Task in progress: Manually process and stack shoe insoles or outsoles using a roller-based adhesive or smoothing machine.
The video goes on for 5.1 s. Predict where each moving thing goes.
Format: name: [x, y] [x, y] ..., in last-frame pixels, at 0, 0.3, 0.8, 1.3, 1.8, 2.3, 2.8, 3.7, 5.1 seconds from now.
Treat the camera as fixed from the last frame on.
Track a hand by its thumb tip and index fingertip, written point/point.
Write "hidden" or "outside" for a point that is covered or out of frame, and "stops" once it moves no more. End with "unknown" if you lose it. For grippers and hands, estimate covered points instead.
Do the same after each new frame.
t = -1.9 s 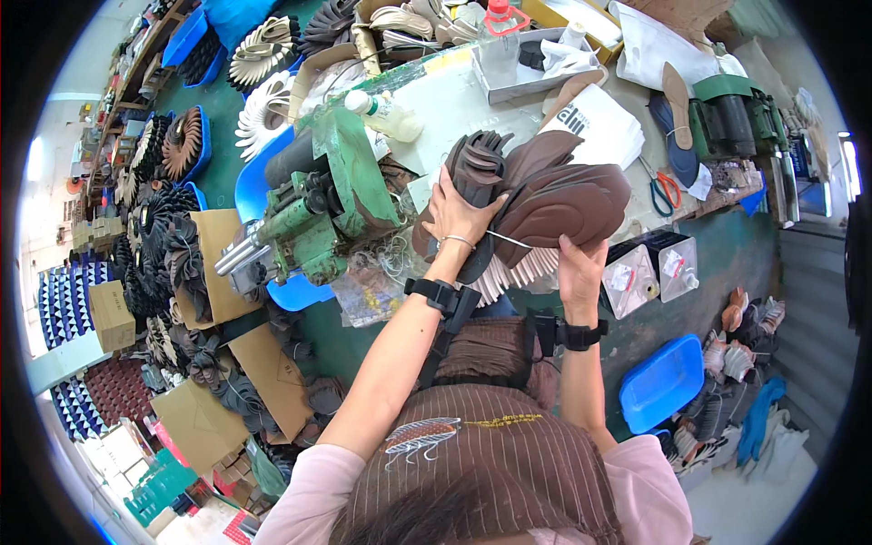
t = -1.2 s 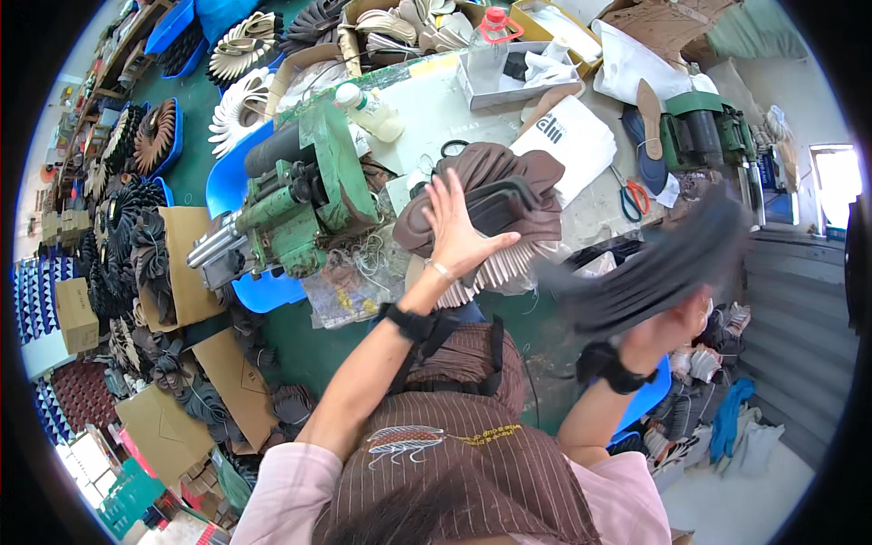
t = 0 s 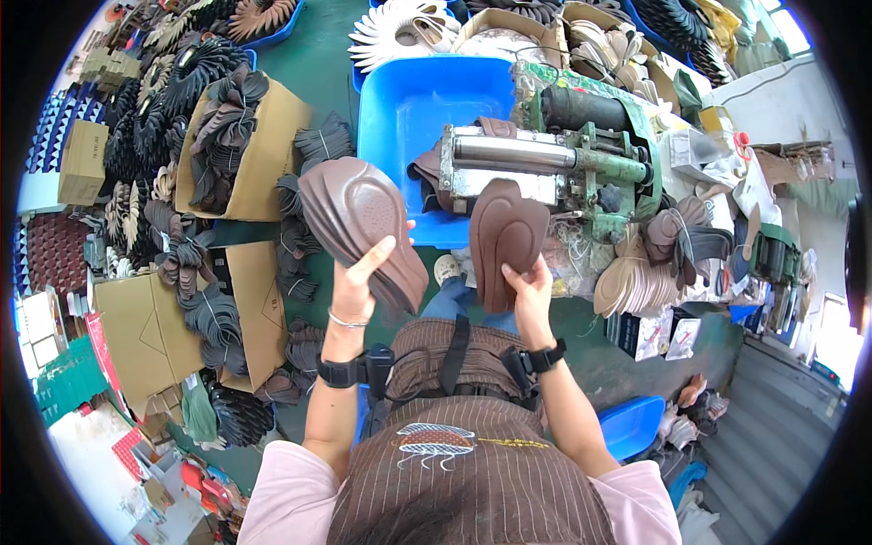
stack of brown insoles: [361, 225] [376, 235] [410, 216] [407, 206] [422, 237] [411, 237] [593, 244] hidden hidden
brown insole: [507, 243] [511, 224] [499, 118] hidden hidden hidden hidden hidden hidden
brown insole: hidden hidden [480, 228] [501, 126] hidden hidden hidden hidden hidden
brown insole: hidden hidden hidden [484, 234] [500, 129] hidden hidden hidden hidden
left hand: [391, 241]/[389, 211] [396, 256]/[388, 226] [449, 248]/[438, 220] [448, 234]/[439, 217] [437, 228]/[443, 221] [425, 220]/[433, 203] [550, 279]/[550, 233] [660, 240]/[671, 233] [674, 239]/[674, 236]
right hand: [505, 265]/[516, 244] [506, 248]/[517, 233] [482, 251]/[485, 249] [481, 253]/[487, 248] [512, 233]/[511, 228] [508, 223]/[510, 222] [594, 289]/[602, 283] [680, 254]/[694, 243] [690, 255]/[687, 247]

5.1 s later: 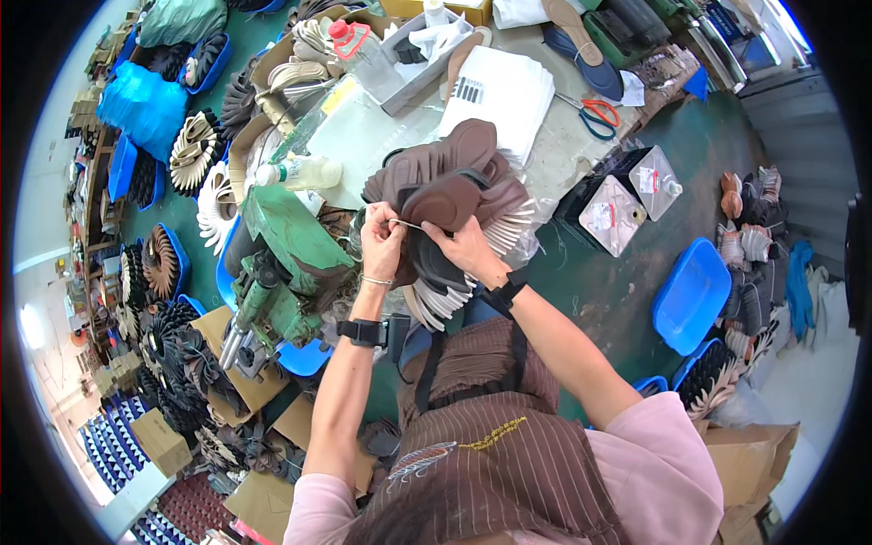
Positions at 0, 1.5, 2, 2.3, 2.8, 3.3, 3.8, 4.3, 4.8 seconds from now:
tied bundle of brown insoles: [439, 191] [321, 335] [293, 509] [286, 503] [271, 482] [287, 474] [313, 476] stops
left hand: [406, 225]/[395, 229] [347, 458]/[295, 412] [320, 518]/[321, 521] [308, 512]/[310, 519] [279, 494]/[285, 500] [287, 484]/[297, 484] [318, 482]/[318, 476] [310, 482]/[314, 480] [308, 481]/[318, 483]
right hand: [427, 225]/[427, 213] [415, 372]/[402, 354] [322, 521]/[302, 509] [303, 511]/[295, 501] [243, 452]/[245, 449] [235, 397]/[239, 395] [239, 395]/[244, 392] [230, 390]/[229, 370] [223, 402]/[223, 393]

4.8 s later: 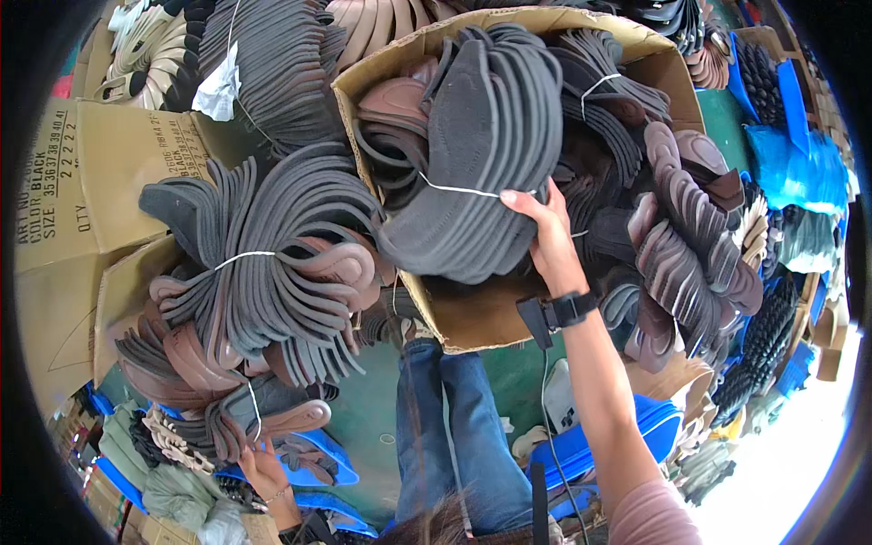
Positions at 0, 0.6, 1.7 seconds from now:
tied bundle of brown insoles: [218, 388] [217, 382] [212, 370]
tied bundle of grey insoles: [470, 157] [515, 201] [613, 232]
left hand: [242, 450]/[226, 429] [244, 443]/[224, 429] [213, 396]/[182, 397]
right hand: [507, 196]/[515, 165] [549, 292]/[542, 234] [595, 314]/[630, 212]

